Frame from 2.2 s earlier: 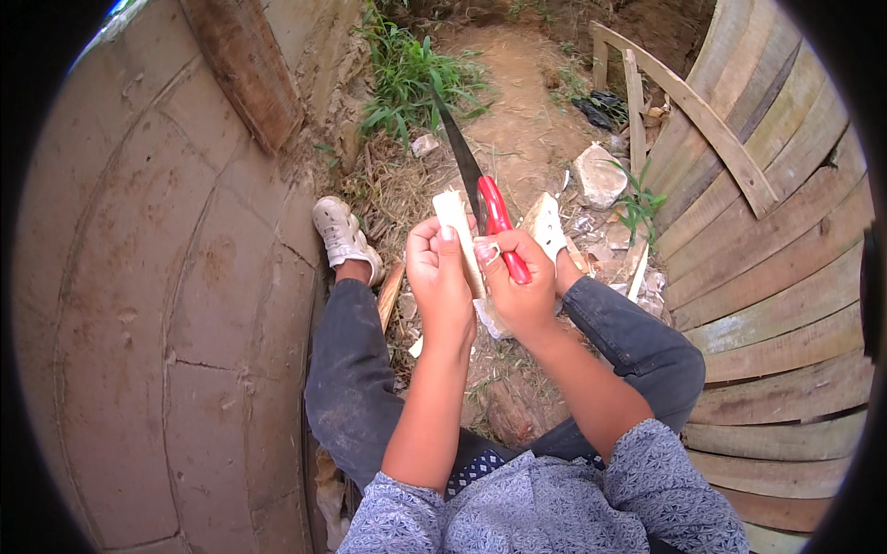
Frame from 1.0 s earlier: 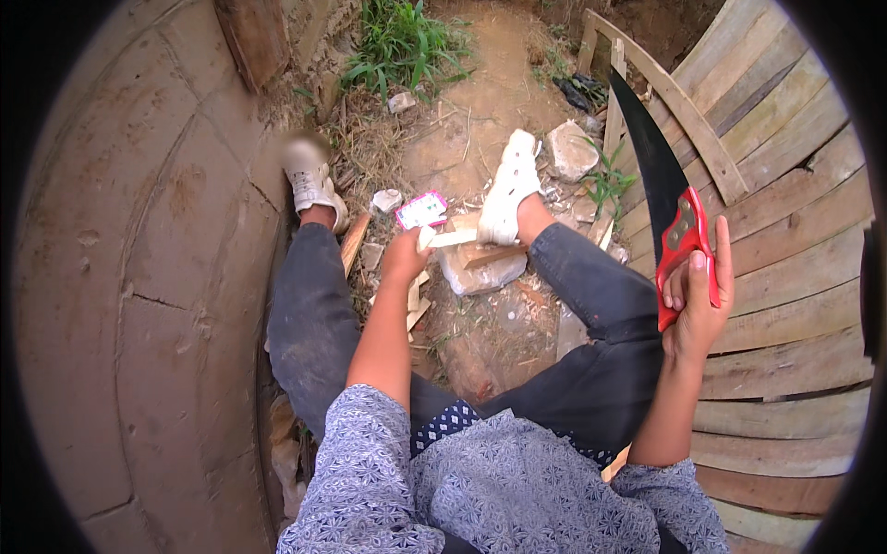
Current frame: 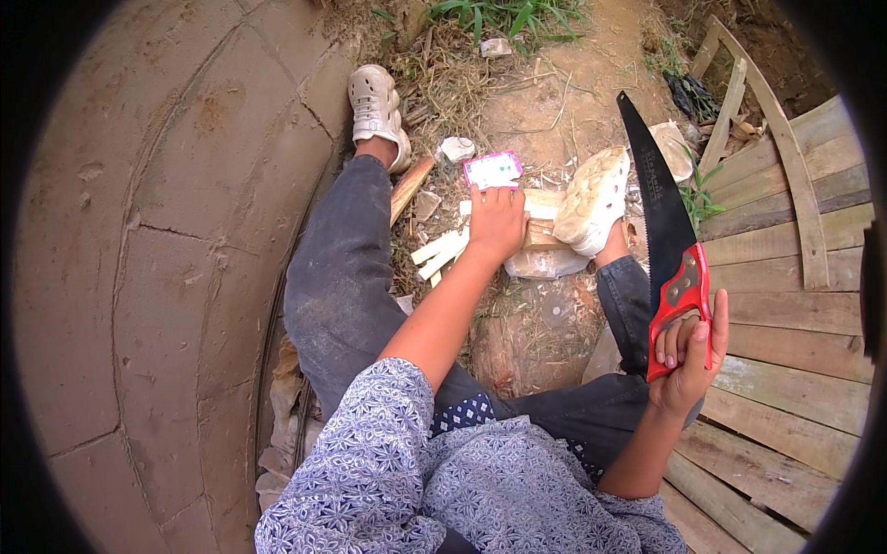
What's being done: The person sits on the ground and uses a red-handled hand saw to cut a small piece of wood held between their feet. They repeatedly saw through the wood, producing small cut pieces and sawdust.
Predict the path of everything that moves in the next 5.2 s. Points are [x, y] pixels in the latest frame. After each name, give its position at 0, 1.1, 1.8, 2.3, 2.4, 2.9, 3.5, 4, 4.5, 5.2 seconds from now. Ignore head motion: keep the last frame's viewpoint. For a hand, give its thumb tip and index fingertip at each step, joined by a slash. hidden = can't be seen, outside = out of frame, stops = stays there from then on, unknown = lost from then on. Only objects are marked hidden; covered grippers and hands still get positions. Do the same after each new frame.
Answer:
red-handled hand saw: [669, 235] [638, 244] [631, 241] [634, 248] [636, 249] [633, 255] [608, 266] [562, 268] [542, 257] [537, 250]
pale wooden strip: [524, 206] [521, 204] [521, 205] [518, 204] [519, 203] [518, 205] [516, 206] [506, 204] stops
left hand: [523, 214]/[517, 195] [519, 212]/[516, 195] [517, 212]/[514, 197] [517, 212]/[512, 197] [516, 213]/[511, 197] [513, 219]/[508, 202] [498, 208]/[497, 201] [480, 215]/[471, 198] [479, 221]/[472, 205] [468, 211]/[464, 201]
right hand: [703, 323]/[715, 284] [675, 337]/[686, 292] [669, 339]/[680, 292] [664, 340]/[672, 296] [665, 341]/[673, 296] [657, 337]/[666, 296] [620, 341]/[625, 307] [565, 341]/[565, 312] [554, 319]/[548, 295] [554, 307]/[562, 275]

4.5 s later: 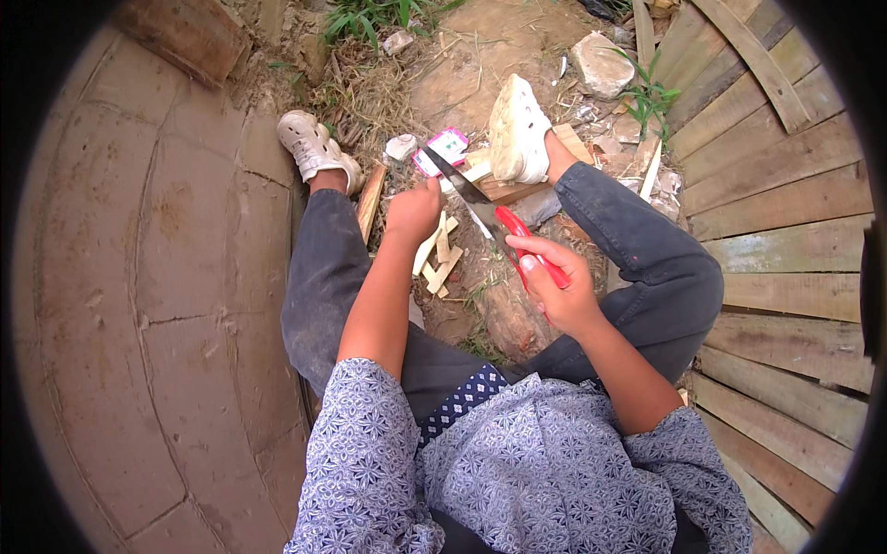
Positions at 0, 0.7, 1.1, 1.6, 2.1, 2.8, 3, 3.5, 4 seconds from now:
red-handled hand saw: [488, 211] [483, 206] [511, 238] [451, 171] [520, 260] [463, 177] [460, 178] [468, 193] [458, 188]
pale wooden strip: [463, 177] [458, 177] [459, 178] [451, 186] [458, 180] [439, 202] [437, 201] [453, 188] [447, 190]
left hand: [441, 202]/[429, 191] [429, 198]/[422, 190] [425, 198]/[422, 189] [430, 198]/[428, 194] [427, 196]/[424, 191] [416, 178]/[392, 196] [418, 188]/[405, 201] [435, 209]/[427, 204] [436, 206]/[429, 204]
right hand: [524, 264]/[510, 244] [520, 252]/[520, 219] [557, 295]/[556, 254] [463, 195]/[466, 171] [570, 329]/[573, 286] [493, 214]/[496, 186] [489, 213]/[490, 187] [501, 238]/[505, 205] [486, 220]/[489, 189]

